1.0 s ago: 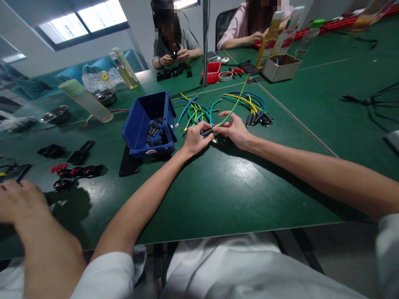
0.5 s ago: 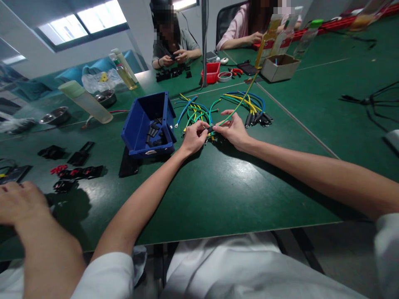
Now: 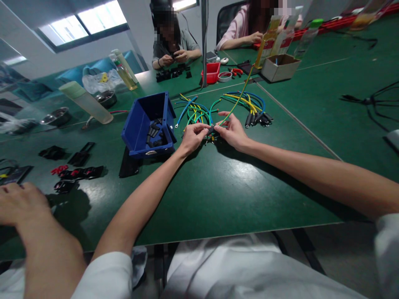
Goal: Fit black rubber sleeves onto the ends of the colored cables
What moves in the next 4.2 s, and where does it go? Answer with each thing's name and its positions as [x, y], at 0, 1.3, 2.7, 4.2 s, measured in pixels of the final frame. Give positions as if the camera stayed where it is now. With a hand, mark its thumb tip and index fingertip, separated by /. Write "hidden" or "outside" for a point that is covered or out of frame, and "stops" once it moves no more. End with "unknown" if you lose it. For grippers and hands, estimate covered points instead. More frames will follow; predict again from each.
yellow-green cable: [240, 97] [233, 94] [232, 93] [245, 91]
black rubber sleeve: [210, 130] [212, 131] [212, 135] [230, 134]
left hand: [209, 131]/[211, 130] [213, 131]/[212, 132] [203, 127]/[203, 124] [203, 143]/[202, 138]
right hand: [213, 127]/[218, 116] [210, 129]/[214, 114] [212, 130]/[215, 112] [232, 127]/[234, 110]

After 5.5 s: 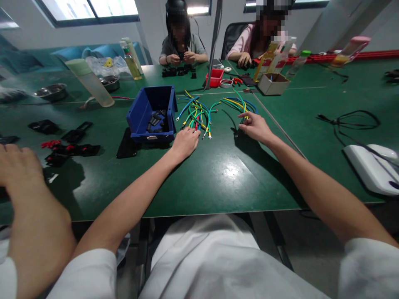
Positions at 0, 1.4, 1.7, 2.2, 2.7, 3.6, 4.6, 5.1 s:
left hand: [198, 138]/[200, 136] [199, 137]/[200, 135] [199, 137]/[200, 135] [198, 136]/[198, 135] [199, 136]/[199, 133] [207, 142]/[207, 124] [210, 142]/[206, 126] [209, 143]/[206, 128]
right hand: [239, 127]/[238, 118] [250, 122]/[247, 120] stops

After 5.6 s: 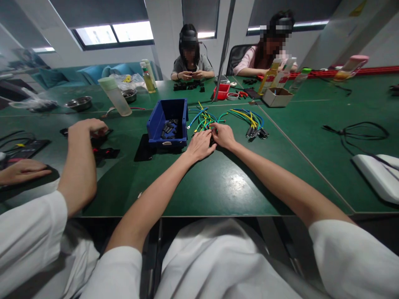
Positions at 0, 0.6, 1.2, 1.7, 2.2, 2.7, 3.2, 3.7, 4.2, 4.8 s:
left hand: [215, 144]/[214, 134] [213, 142]/[217, 131] [223, 150]/[223, 145] [224, 144]/[222, 144] [225, 143]/[222, 143] [225, 143]/[222, 144] [222, 146]/[222, 144] [217, 148]/[217, 151] [216, 148]/[221, 146] [217, 148]/[222, 144]
right hand: [213, 131]/[209, 127] [213, 132]/[208, 128] [217, 119]/[215, 122] [218, 118]/[215, 122] [220, 118]/[217, 122] [219, 119]/[216, 122] [218, 121]/[214, 124] [210, 124]/[207, 127] [215, 122]/[211, 124] [227, 133]/[219, 130]

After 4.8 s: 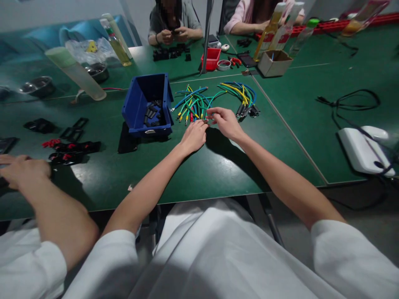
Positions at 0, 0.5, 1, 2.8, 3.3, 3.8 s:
yellow-green cable: [213, 99] [213, 99] [213, 99] [215, 100] [216, 96] [207, 89]
left hand: [204, 132]/[210, 127] [205, 130]/[209, 121] [205, 131]/[208, 119] [218, 124]/[218, 122] unknown
right hand: [214, 116]/[205, 113] [213, 121]/[212, 116] [213, 116]/[213, 115] [212, 114]/[215, 114] [212, 106]/[216, 110] [197, 87]/[205, 87]

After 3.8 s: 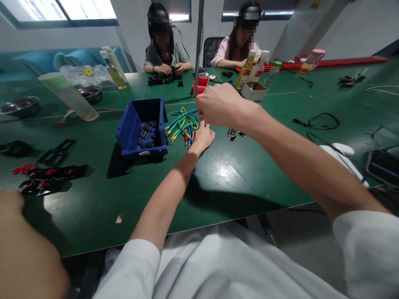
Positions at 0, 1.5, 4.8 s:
yellow-green cable: [201, 112] hidden [207, 118]
left hand: [211, 131]/[209, 126] [208, 124]/[201, 125] [206, 154]/[194, 138]

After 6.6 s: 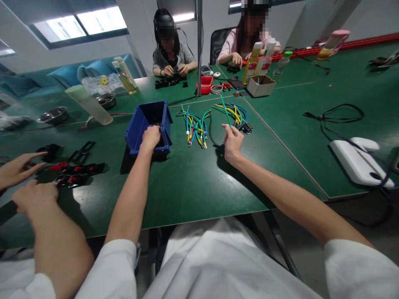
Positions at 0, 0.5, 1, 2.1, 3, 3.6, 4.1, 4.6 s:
yellow-green cable: [226, 111] [213, 109] [215, 97] [209, 95] [220, 103] [226, 99] [234, 107] [235, 109]
black rubber sleeve: hidden hidden [158, 129] [155, 126] [179, 137] [189, 142] [192, 145] [192, 147]
left hand: [161, 132]/[161, 131] [158, 128]/[158, 127] [160, 130]/[158, 130] [155, 124]/[150, 120] [182, 138]/[182, 134] [192, 143]/[194, 143] [195, 147]/[197, 146] [196, 148]/[196, 146]
right hand: [228, 124]/[221, 125] [220, 127]/[213, 128] [231, 125]/[221, 127] [216, 131]/[214, 134] [215, 131]/[217, 138] [213, 132]/[215, 136] stops

